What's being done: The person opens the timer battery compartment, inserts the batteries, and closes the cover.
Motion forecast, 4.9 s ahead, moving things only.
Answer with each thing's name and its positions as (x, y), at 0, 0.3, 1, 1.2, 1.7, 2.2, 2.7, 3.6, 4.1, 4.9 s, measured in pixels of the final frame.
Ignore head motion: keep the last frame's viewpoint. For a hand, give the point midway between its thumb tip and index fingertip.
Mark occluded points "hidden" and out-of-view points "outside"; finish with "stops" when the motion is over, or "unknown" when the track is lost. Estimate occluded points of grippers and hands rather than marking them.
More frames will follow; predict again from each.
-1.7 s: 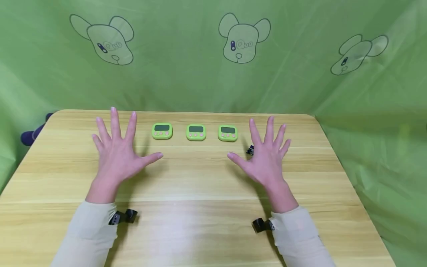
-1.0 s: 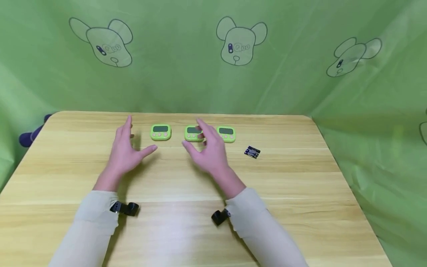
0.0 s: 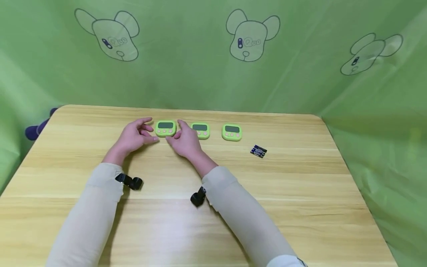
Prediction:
green digital timer: (165, 128) (166, 128) (161, 132) (162, 135) (174, 146) (200, 153) (195, 158) stops
green battery cover: hidden hidden hidden hidden hidden hidden (202, 157) (203, 160) (206, 157) (224, 158)
left hand: (166, 129) (169, 130) (165, 134) (166, 137) (178, 149) (202, 155) stops
right hand: (184, 128) (183, 129) (180, 134) (181, 136) (193, 148) (215, 157) (217, 157) (212, 158) (215, 155) (234, 157)

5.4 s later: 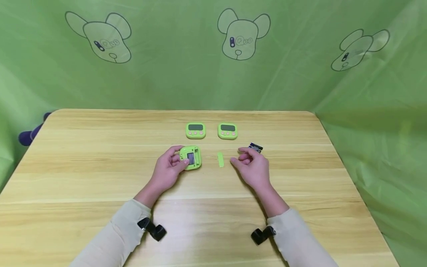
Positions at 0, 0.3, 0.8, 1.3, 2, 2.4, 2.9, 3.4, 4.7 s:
black AAA battery: (253, 152) (253, 152) (249, 151) (249, 154) (247, 155) (234, 156) (211, 158) (197, 161) (196, 157)
right hand: (245, 155) (255, 154) (257, 155) (258, 155) (256, 155) (243, 157) (221, 160) (208, 163) (209, 157)

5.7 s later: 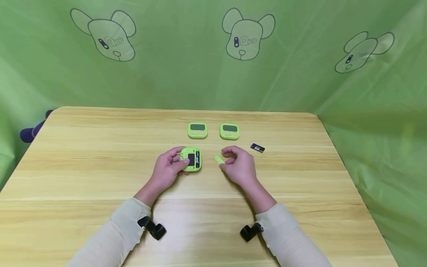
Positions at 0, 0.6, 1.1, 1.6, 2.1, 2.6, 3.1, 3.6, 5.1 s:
green digital timer: (191, 159) (191, 159) (191, 159) (191, 159) (192, 161) (189, 157) (186, 152) (186, 149) (161, 135)
green battery cover: (220, 160) (210, 159) (202, 161) (199, 159) (199, 161) (196, 157) (193, 150) hidden hidden
left hand: (199, 154) (199, 154) (199, 154) (199, 154) (200, 155) (197, 151) (191, 146) (194, 151) (168, 136)
right hand: (231, 158) (219, 160) (214, 158) (211, 157) (208, 160) (205, 156) (202, 156) (201, 158) (180, 136)

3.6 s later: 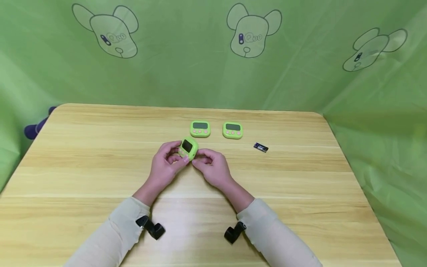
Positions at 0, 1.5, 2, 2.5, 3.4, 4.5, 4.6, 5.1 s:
green digital timer: (188, 148) (164, 134) (161, 128) stops
left hand: (196, 150) (170, 134) (166, 130) (164, 130) (180, 142) (201, 130) (200, 131) (199, 137)
right hand: (203, 158) (182, 134) (180, 128) (179, 128) (198, 146) (214, 130) (214, 130) (216, 136)

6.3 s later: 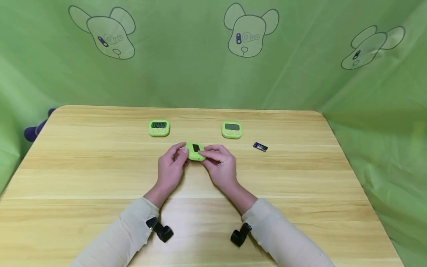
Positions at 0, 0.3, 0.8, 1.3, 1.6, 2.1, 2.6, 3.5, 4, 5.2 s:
green battery cover: (202, 149) (201, 152) (202, 157) (201, 157) (203, 157) (203, 155) (211, 156) (218, 157) stops
right hand: (211, 156) (216, 151) (212, 153) (211, 152) (210, 152) (212, 151) (221, 153) (233, 152) (257, 152) (263, 155)

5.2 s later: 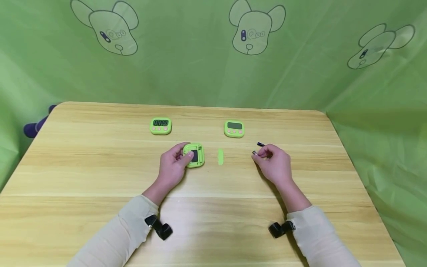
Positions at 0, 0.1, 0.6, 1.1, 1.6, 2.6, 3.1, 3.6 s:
black AAA battery: (256, 153) (255, 153) (253, 149) (230, 151) (206, 155) (200, 154) stops
right hand: (266, 155) (266, 154) (261, 148) (237, 152) (216, 156) (212, 157) (210, 154) (214, 153)

